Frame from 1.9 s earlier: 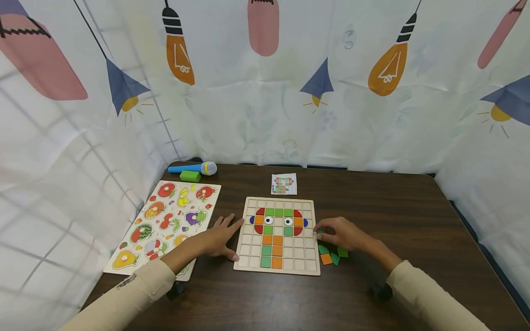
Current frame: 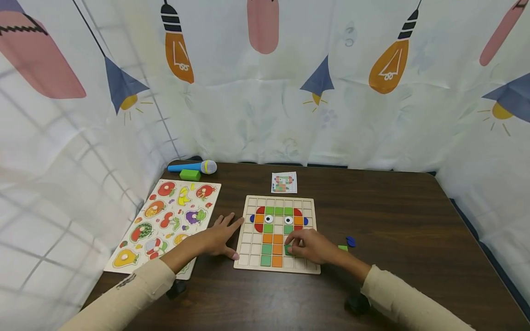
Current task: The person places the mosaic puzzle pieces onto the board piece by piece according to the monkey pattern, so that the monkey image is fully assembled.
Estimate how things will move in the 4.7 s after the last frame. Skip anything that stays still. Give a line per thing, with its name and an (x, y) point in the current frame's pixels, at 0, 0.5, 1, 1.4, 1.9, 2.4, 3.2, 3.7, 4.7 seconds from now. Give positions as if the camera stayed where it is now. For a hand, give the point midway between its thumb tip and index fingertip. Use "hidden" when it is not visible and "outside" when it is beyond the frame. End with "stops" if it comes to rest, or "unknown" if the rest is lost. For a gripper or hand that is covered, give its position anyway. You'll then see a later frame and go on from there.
light green square tile: (343, 248) (343, 248) (343, 248) hidden hidden hidden (342, 248) (344, 247) (323, 242)
right hand: (279, 251) (281, 253) (281, 253) (281, 251) (298, 247) (323, 251) (333, 252) (333, 251) (311, 248)

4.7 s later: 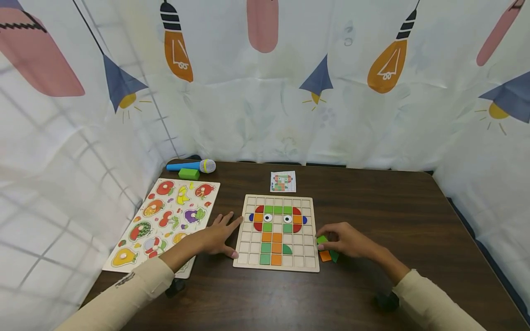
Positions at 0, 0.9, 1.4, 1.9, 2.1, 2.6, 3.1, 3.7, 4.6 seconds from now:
light green square tile: (322, 241) (286, 242) (270, 241) (257, 245) stops
right hand: (310, 246) (277, 246) (260, 246) (246, 250) (245, 250) (247, 251) (247, 251) (272, 240) (327, 258)

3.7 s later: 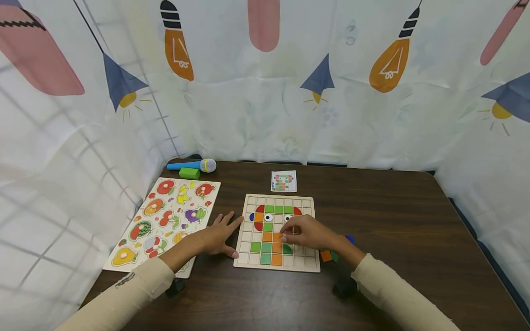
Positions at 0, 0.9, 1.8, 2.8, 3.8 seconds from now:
green quarter-circle tile: (335, 257) (336, 255) (337, 255) (323, 243) (291, 238)
right hand: (273, 240) (328, 259) (327, 259) (312, 248) (281, 242)

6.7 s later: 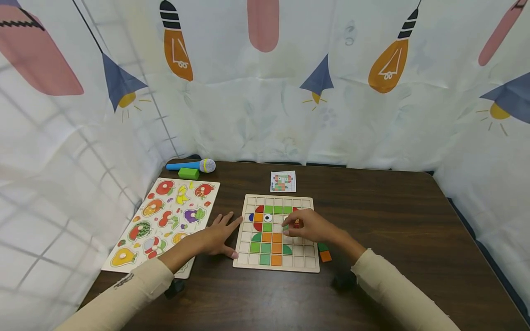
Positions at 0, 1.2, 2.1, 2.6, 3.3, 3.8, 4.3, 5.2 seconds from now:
orange square tile: (325, 257) (328, 260) (326, 256) (313, 252) (275, 253) (259, 257) (254, 259) (253, 259)
right hand: (275, 233) (320, 263) (315, 261) (302, 259) (266, 259) (249, 262) (245, 263) (249, 257)

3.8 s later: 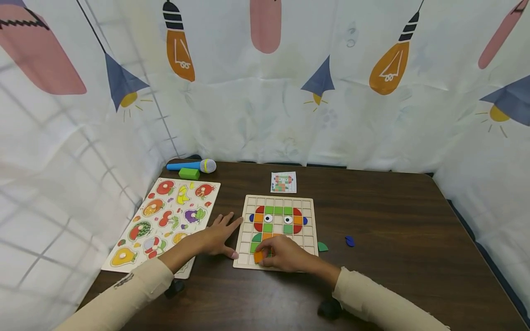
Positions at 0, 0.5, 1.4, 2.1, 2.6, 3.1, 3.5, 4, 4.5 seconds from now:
right hand: (249, 262) (246, 264) (250, 257) (304, 242) (314, 248) (314, 249) (313, 248) (315, 248) (307, 251)

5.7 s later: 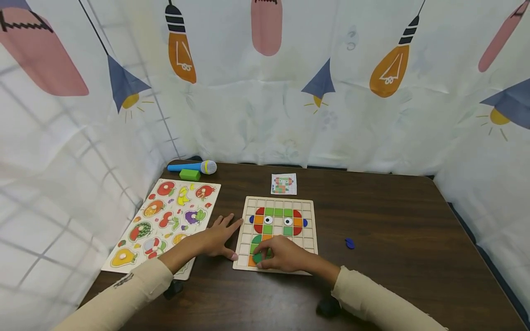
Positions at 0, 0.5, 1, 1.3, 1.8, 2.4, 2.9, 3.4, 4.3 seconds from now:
green quarter-circle tile: (258, 258) (246, 261) stops
right hand: (247, 265) (237, 267) (238, 266) (238, 264) (236, 263) (266, 245) (323, 241) (344, 241) (342, 243)

